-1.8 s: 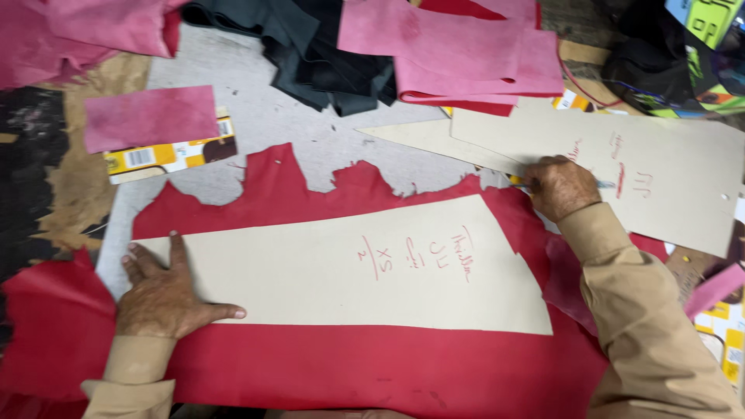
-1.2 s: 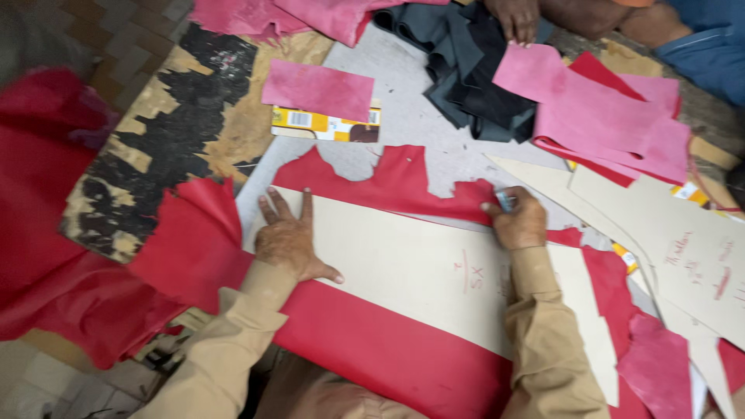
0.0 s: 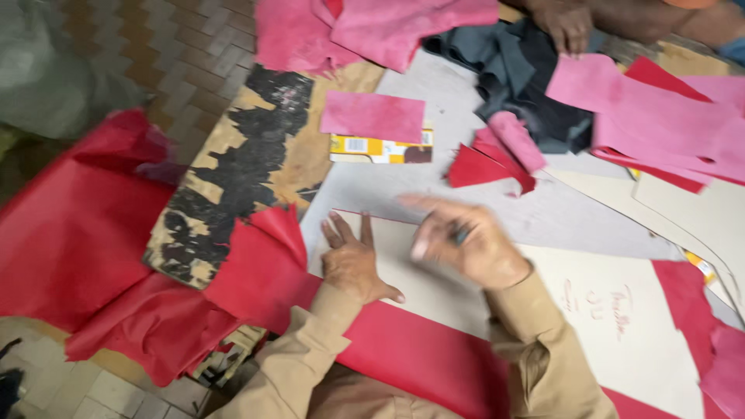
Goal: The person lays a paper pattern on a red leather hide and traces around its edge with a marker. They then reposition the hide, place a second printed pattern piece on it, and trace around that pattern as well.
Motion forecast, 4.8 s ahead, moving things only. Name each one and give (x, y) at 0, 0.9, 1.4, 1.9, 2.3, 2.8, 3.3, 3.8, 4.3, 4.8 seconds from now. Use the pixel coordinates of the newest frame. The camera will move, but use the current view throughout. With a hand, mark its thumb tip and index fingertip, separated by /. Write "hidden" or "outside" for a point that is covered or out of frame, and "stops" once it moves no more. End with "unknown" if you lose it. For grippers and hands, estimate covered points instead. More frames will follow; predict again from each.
blue-handled cutting knife: (460, 234) outside outside outside (728, 373) (656, 282) (661, 302) (667, 323) (684, 348) (692, 374)
left hand: (403, 300)/(360, 209) (398, 306)/(358, 217) (392, 304)/(357, 218) (599, 365)/(611, 299) (606, 372)/(640, 289) (628, 387)/(644, 280) (628, 386)/(645, 277) (633, 386)/(648, 277) (634, 388)/(645, 276) (635, 392)/(643, 279)
right hand: (425, 250)/(409, 207) (672, 409)/(699, 397) (650, 413)/(685, 402) outside/(699, 402) (728, 385)/(736, 370) (652, 282)/(655, 274) (662, 302)/(660, 295) (667, 325)/(670, 317) (683, 353)/(685, 346) (691, 375)/(692, 368)

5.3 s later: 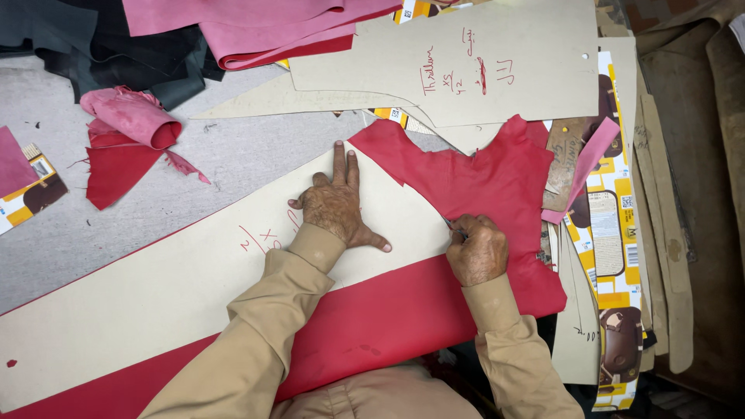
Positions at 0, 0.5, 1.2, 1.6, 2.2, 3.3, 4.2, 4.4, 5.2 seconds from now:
blue-handled cutting knife: (459, 233) (468, 260) (502, 243) (92, 389) (88, 380) (228, 339) (472, 255) (521, 240) (467, 252)
left hand: (386, 257)/(347, 152) (386, 257)/(349, 154) (198, 290)/(195, 259) (9, 371)/(32, 330) (33, 366)/(51, 302) (10, 379)/(59, 301) (70, 378)/(89, 322) (73, 376)/(83, 329) outside
right hand: (458, 232)/(457, 226) (467, 261)/(467, 252) (498, 252)/(502, 239) outside/(26, 339) (33, 403)/outside (187, 369)/(156, 346) (430, 275)/(406, 262) (476, 258)/(455, 248) (439, 247)/(452, 238)

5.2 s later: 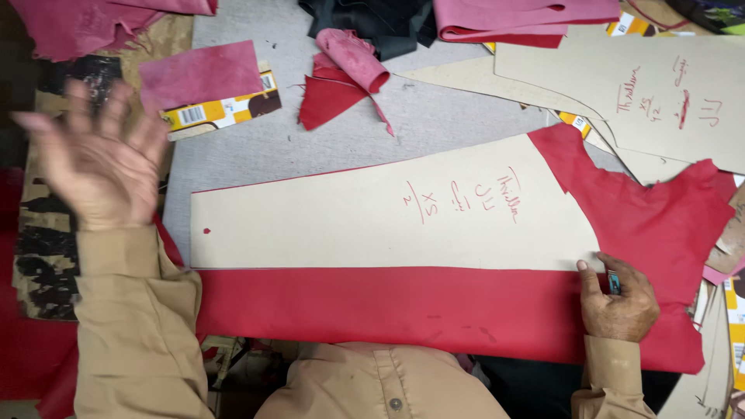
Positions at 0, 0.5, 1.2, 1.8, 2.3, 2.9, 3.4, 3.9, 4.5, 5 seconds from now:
long tapered cardboard pattern, beige with yellow printed back: (407, 218) (401, 214) (397, 218) (368, 228) (375, 226) (383, 221) (393, 215) (406, 216) stops
blue-handled cutting knife: (613, 282) (590, 273) (589, 275) (602, 272) (607, 271) (605, 265) (615, 267) (609, 267) (616, 264) (622, 269)
left hand: (88, 136)/(102, 88) (234, 225)/(214, 182) (225, 214)/(218, 209) (219, 229)/(212, 215) (221, 227)/(210, 219) (226, 220)/(217, 207) stops
right hand: (581, 267)/(600, 263) (578, 256)/(592, 256) (564, 258)/(591, 259) (578, 274)/(600, 259) (594, 276)/(608, 261) (586, 265)/(596, 256) (583, 266)/(589, 253) (591, 262)/(598, 239) (590, 261)/(592, 264) (595, 257)/(601, 254)

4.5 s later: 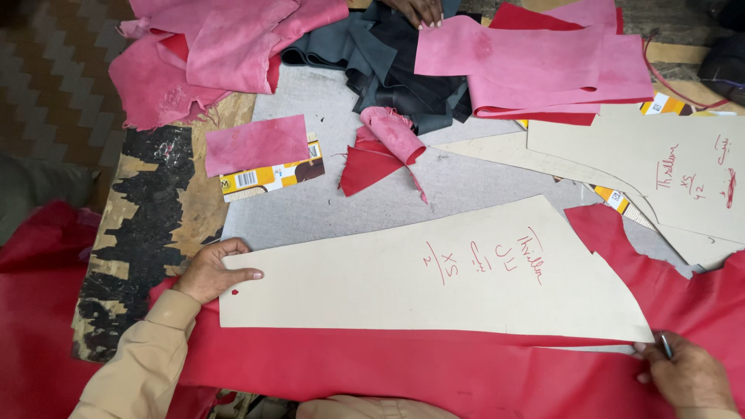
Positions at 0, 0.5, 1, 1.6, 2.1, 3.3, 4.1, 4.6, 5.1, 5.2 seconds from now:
long tapered cardboard pattern, beige with yellow printed back: (436, 277) (437, 278) (424, 279) (457, 331) (278, 278) (286, 200) stops
large red leather hide: (425, 369) (425, 369) (425, 369) (425, 369) (425, 369) (425, 369) (425, 369) (455, 379) (420, 375) (416, 352)
cut tapered leather panel with pink back: hidden hidden hidden (430, 274) (212, 210) (256, 197) stops
ragged red leather offcut strip: (382, 149) (382, 149) (382, 149) (382, 149) hidden (466, 238) (515, 326) hidden hidden hidden
blue-handled cutting knife: (665, 346) (672, 353) (634, 283) hidden hidden (573, 294) (573, 372) (693, 373) outside outside
left hand: (266, 274)/(255, 262) (265, 274)/(254, 263) (257, 280)/(260, 261) (189, 288)/(174, 290) (47, 305)/(34, 305) (403, 205)/(379, 171) (368, 345)/(379, 312) (248, 333)/(237, 313) (234, 303)/(213, 304) (228, 267)/(206, 269)
right hand: (635, 340)/(637, 343) (640, 336)/(648, 333) (589, 296)/(622, 281) (632, 288)/(648, 269) (408, 144)/(397, 138) (533, 286)/(561, 276) (535, 373)/(541, 350) (640, 363)/(699, 354) outside outside

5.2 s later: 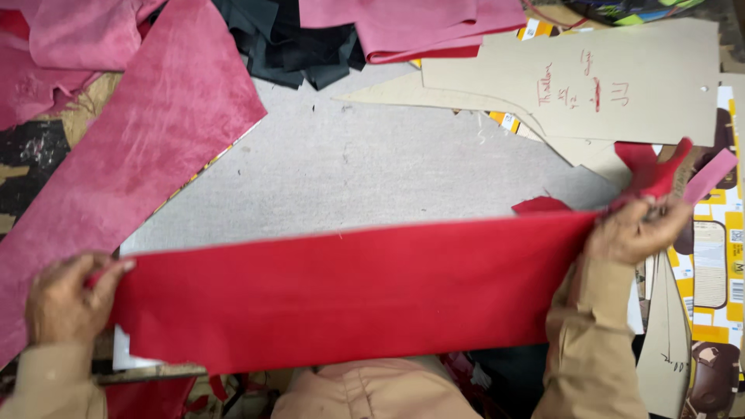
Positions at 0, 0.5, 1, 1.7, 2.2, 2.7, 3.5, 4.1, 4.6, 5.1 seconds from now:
large red leather hide: (355, 297) (342, 258) (411, 251) (485, 307) (385, 188) (349, 216) (338, 216) (346, 227) (348, 231) (355, 230)
blue-handled cutting knife: (646, 215) (537, 254) (341, 268) (467, 339) (595, 413) (601, 305) (612, 280) (628, 269) (651, 286) hidden
left hand: (137, 254)/(111, 261) (119, 237)/(112, 236) (253, 413)/(277, 400) (516, 172)/(520, 147) (126, 226)/(74, 192) (215, 357)/(229, 359) (150, 285)/(114, 288) (143, 307)/(108, 312) (142, 302)/(110, 309) (136, 299)/(110, 308)
right hand: (651, 195)/(653, 196) (566, 190)/(581, 181) (316, 263)/(328, 226) outside/(463, 376) (579, 378)/(558, 331) (558, 283)/(585, 274) (582, 269)/(606, 275) (603, 251)/(623, 274) (602, 264)/(626, 271) unknown

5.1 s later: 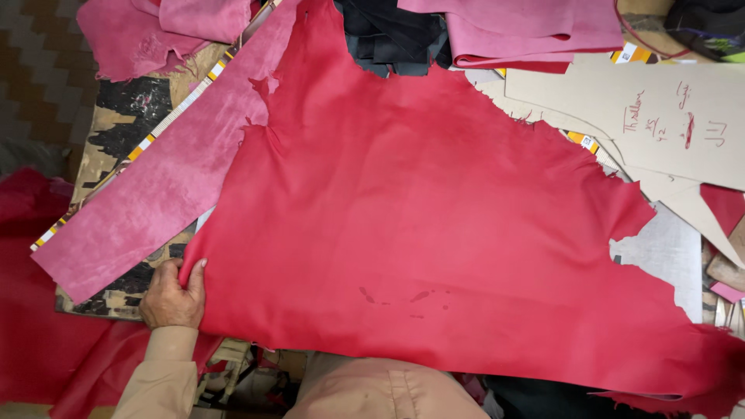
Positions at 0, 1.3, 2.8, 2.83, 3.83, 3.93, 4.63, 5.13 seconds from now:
long tapered cardboard pattern, beige with yellow printed back: (145, 145) (224, 62) (229, 117) (252, 132) (444, 203) (428, 195) (393, 190) (389, 192)
large red leather hide: (413, 227) (384, 213) (413, 262) stops
left hand: (207, 253)/(183, 256) (215, 87)/(206, 71) (233, 188)/(210, 153) (254, 196)/(236, 162) (283, 234)/(272, 175) (275, 235)/(262, 180) (275, 224)/(260, 172) (282, 210)/(289, 166)

